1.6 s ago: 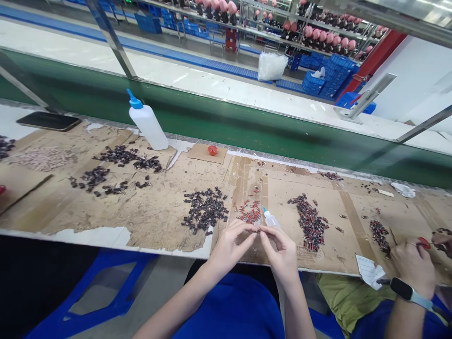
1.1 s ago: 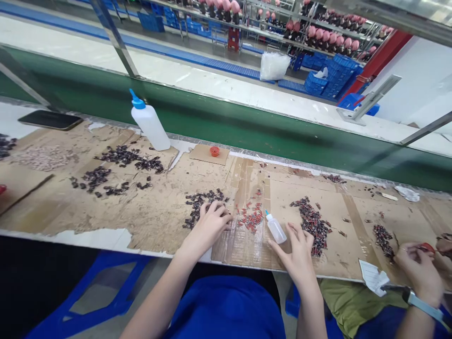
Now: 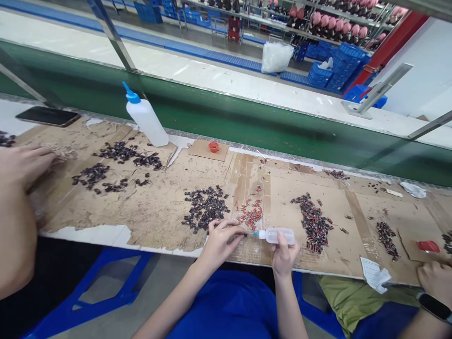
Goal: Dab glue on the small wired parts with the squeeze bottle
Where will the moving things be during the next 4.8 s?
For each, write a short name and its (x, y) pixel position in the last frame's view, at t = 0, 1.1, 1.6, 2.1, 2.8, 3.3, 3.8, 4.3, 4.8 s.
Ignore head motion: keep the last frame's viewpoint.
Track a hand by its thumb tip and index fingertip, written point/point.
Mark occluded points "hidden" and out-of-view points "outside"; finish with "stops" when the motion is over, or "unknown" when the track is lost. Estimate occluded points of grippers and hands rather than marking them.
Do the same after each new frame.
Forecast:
small clear glue bottle with blue tip: (277, 235) (271, 233) (275, 233) (288, 227) stops
small black wired part: (246, 234) (247, 234) (245, 233) (245, 232) (243, 227) (245, 229) (247, 227) (271, 226) hidden
left hand: (240, 234)/(244, 235) (241, 232)/(245, 235) (240, 232)/(244, 236) (239, 234)/(247, 231) (238, 230)/(244, 229) (241, 230)/(246, 232) (244, 231)/(246, 230) (252, 234)/(248, 226) (222, 214)/(231, 219)
right hand: (279, 229)/(274, 232) (272, 228)/(270, 235) (280, 229)/(277, 236) (272, 231)/(276, 229) (252, 231)/(248, 227) (247, 230)/(244, 229) (249, 231)/(248, 230) (277, 228)/(275, 227) (284, 230)/(289, 223)

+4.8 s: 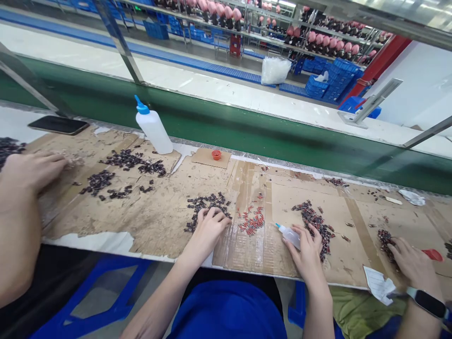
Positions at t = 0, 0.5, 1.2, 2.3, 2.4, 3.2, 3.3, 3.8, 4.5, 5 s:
small clear glue bottle with blue tip: (290, 235) (297, 241) (307, 243) (273, 241) (270, 241) (270, 240) (269, 240) (280, 240) (296, 238) (296, 238)
small black wired part: hidden hidden (238, 233) (246, 241) (245, 241) (245, 241) (245, 240) (244, 240) (240, 237) (239, 233)
left hand: (224, 222)/(233, 226) (233, 229)/(238, 232) (232, 233)/(240, 236) (240, 237)/(244, 239) (239, 237)/(244, 239) (240, 236)/(244, 241) (240, 237)/(244, 240) (239, 237)/(244, 241) (234, 235)/(238, 237) (233, 234)/(239, 234)
right hand: (285, 238)/(290, 231) (300, 239)/(295, 235) (306, 242)/(302, 236) (270, 235)/(269, 242) (268, 234)/(266, 241) (269, 232)/(267, 241) (267, 232)/(266, 242) (280, 232)/(277, 239) (257, 232)/(254, 233) (254, 231)/(252, 235)

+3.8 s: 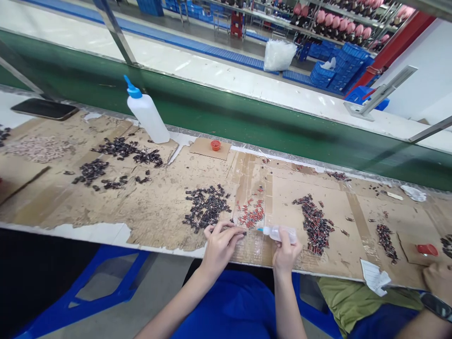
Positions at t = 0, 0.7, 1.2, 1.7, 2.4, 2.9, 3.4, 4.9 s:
small clear glue bottle with blue tip: (280, 234) (297, 232) stops
left hand: (239, 230)/(244, 234) (234, 228)/(238, 230) (233, 227)/(239, 227) (234, 229)/(240, 224) (240, 230)/(245, 232) (242, 234)/(247, 232) (242, 236)/(247, 235) (247, 239)/(249, 231)
right hand: (281, 226)/(278, 232) (257, 226)/(254, 227) (255, 224)/(252, 228) (252, 223)/(248, 227) (248, 232)/(244, 226) (250, 235)/(246, 229) (250, 237)/(247, 232) (254, 242)/(253, 229)

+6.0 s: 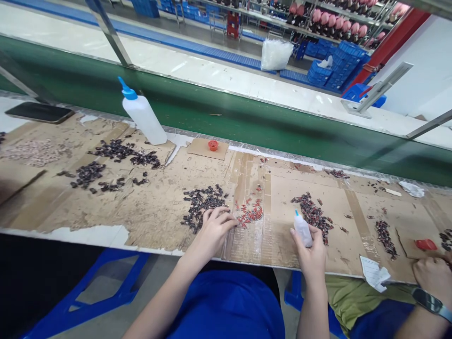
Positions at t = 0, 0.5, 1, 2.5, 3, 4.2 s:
small clear glue bottle with blue tip: (302, 229) (290, 232) (273, 231) (286, 228) (290, 225) (290, 225)
small black wired part: (237, 222) (243, 233) (246, 232) (246, 232) (246, 233) (246, 225)
left hand: (228, 223)/(239, 225) (239, 233)/(243, 234) (240, 232)/(244, 232) (240, 232)/(244, 233) (242, 233)/(245, 234) (242, 228)/(246, 227)
right hand: (291, 230)/(300, 226) (288, 231)/(289, 228) (274, 225)/(272, 239) (285, 224)/(282, 227) (258, 226)/(259, 226) (249, 229)/(245, 226)

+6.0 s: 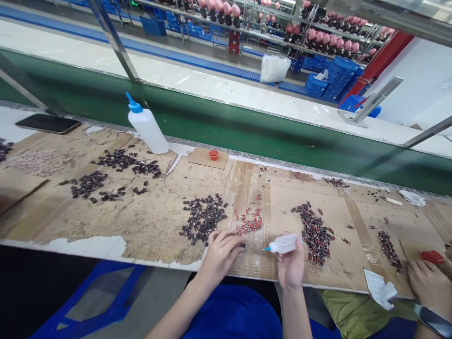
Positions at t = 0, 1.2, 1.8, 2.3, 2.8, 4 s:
small clear glue bottle with blue tip: hidden (271, 241) (271, 242) (294, 240) (297, 243) (297, 243)
small black wired part: (243, 244) (246, 241) (246, 242) (234, 238) (220, 237) (239, 233)
left hand: (240, 244)/(245, 243) (241, 240)/(244, 240) (241, 241)/(244, 241) (229, 239)/(237, 233) (214, 239)/(222, 237) (236, 238)/(240, 236)

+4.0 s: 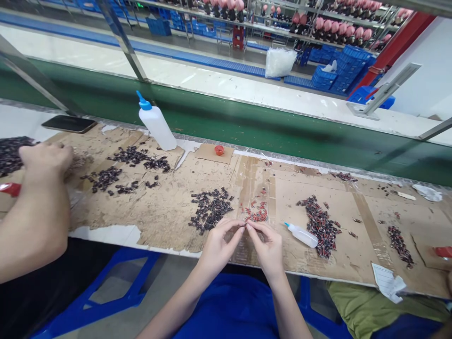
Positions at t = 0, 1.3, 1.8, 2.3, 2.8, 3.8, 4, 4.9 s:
small clear glue bottle with blue tip: (303, 235) (303, 232) (287, 234) (274, 229) (273, 229) (302, 222) (294, 220) (292, 223)
small black wired part: hidden hidden (248, 233) (249, 232) (249, 232) (249, 232) (243, 221) (256, 234)
left hand: (242, 228)/(246, 227) (237, 216)/(248, 218) (246, 233)/(249, 230) (244, 232)/(248, 232) (244, 232)/(247, 233) (245, 229)/(247, 229) (242, 219)/(245, 220) (252, 233)/(254, 226)
right hand: (248, 228)/(244, 224) (298, 234)/(297, 227) (286, 228)/(282, 231) (271, 223)/(270, 232) (270, 223)/(270, 231) (292, 222)/(299, 222) (287, 225)/(298, 220) (260, 229)/(258, 232)

